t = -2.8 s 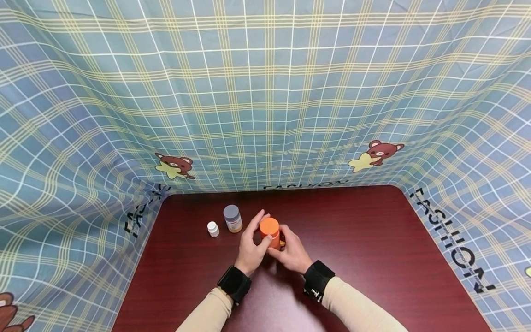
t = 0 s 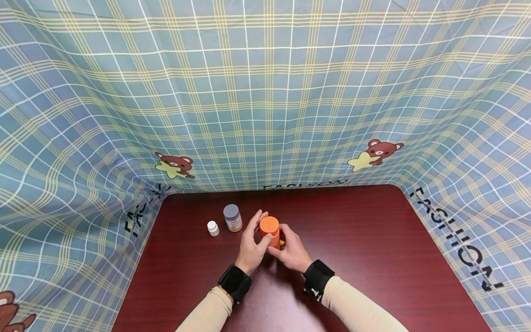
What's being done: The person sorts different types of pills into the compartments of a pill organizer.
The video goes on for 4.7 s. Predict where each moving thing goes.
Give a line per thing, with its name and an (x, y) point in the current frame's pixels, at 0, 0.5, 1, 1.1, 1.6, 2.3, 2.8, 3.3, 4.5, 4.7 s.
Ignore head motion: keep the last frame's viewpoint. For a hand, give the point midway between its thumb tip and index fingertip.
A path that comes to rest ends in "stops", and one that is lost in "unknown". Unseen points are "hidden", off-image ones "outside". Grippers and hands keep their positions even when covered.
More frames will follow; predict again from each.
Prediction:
orange bottle cap: (269, 225) (269, 225) (267, 224) (267, 224) (269, 224) (265, 218) (250, 217) (234, 238) (223, 257) (223, 258)
left hand: (267, 223) (269, 223) (267, 223) (268, 223) (267, 226) (265, 219) (252, 216) (237, 233) (224, 256) (225, 258)

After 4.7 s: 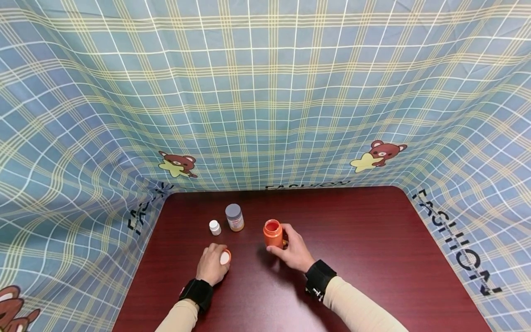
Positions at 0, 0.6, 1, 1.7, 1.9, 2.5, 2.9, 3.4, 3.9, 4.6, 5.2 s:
orange pill bottle: (274, 234) (274, 233) (274, 233) (286, 227) (288, 227) (292, 228) (291, 231) (290, 232) (289, 233) (285, 235) (282, 235)
left hand: (226, 257) (226, 257) (228, 255) (256, 243) (263, 243) (269, 239) stops
right hand: (271, 239) (272, 239) (272, 239) (284, 232) (287, 232) (290, 231) (289, 233) (290, 235) (289, 234) (287, 236) (285, 233)

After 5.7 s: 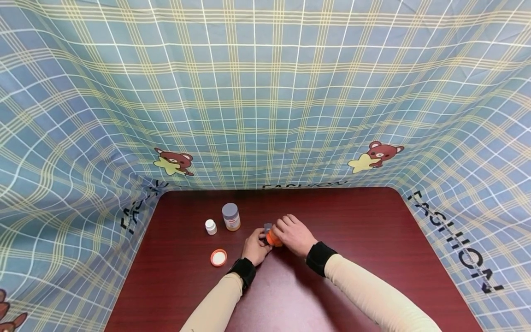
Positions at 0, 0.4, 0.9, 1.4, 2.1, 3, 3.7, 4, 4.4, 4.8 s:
orange pill bottle: (276, 235) (272, 236) (274, 231) (273, 228) (278, 229) (283, 219) (286, 216) stops
left hand: (269, 239) (269, 239) (269, 239) (268, 239) (269, 240) (269, 240) (269, 240) (268, 239) (262, 237) (251, 239)
right hand: (279, 232) (272, 233) (269, 234) (266, 234) (280, 227) (282, 221) (286, 216) stops

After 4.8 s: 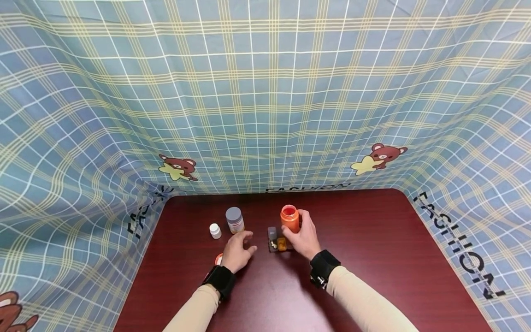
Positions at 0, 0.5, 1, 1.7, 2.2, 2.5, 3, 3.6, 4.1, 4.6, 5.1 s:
orange pill bottle: (290, 219) (288, 221) (289, 222) (290, 224) (290, 225) (289, 225) (288, 227) (282, 230) (281, 232) (279, 234) (279, 236)
orange bottle cap: (219, 259) (219, 259) (225, 261) (225, 260) (226, 259) (230, 258) (241, 244) (250, 226) (259, 219) (268, 222) (272, 224)
left hand: (254, 242) (233, 255) (229, 260) (227, 262) (227, 260) (231, 257) (245, 243) (253, 224) (260, 223) (271, 223) (276, 226)
right hand: (290, 221) (288, 223) (289, 224) (289, 225) (289, 227) (289, 227) (287, 229) (281, 233) (279, 233) (277, 235) (275, 236)

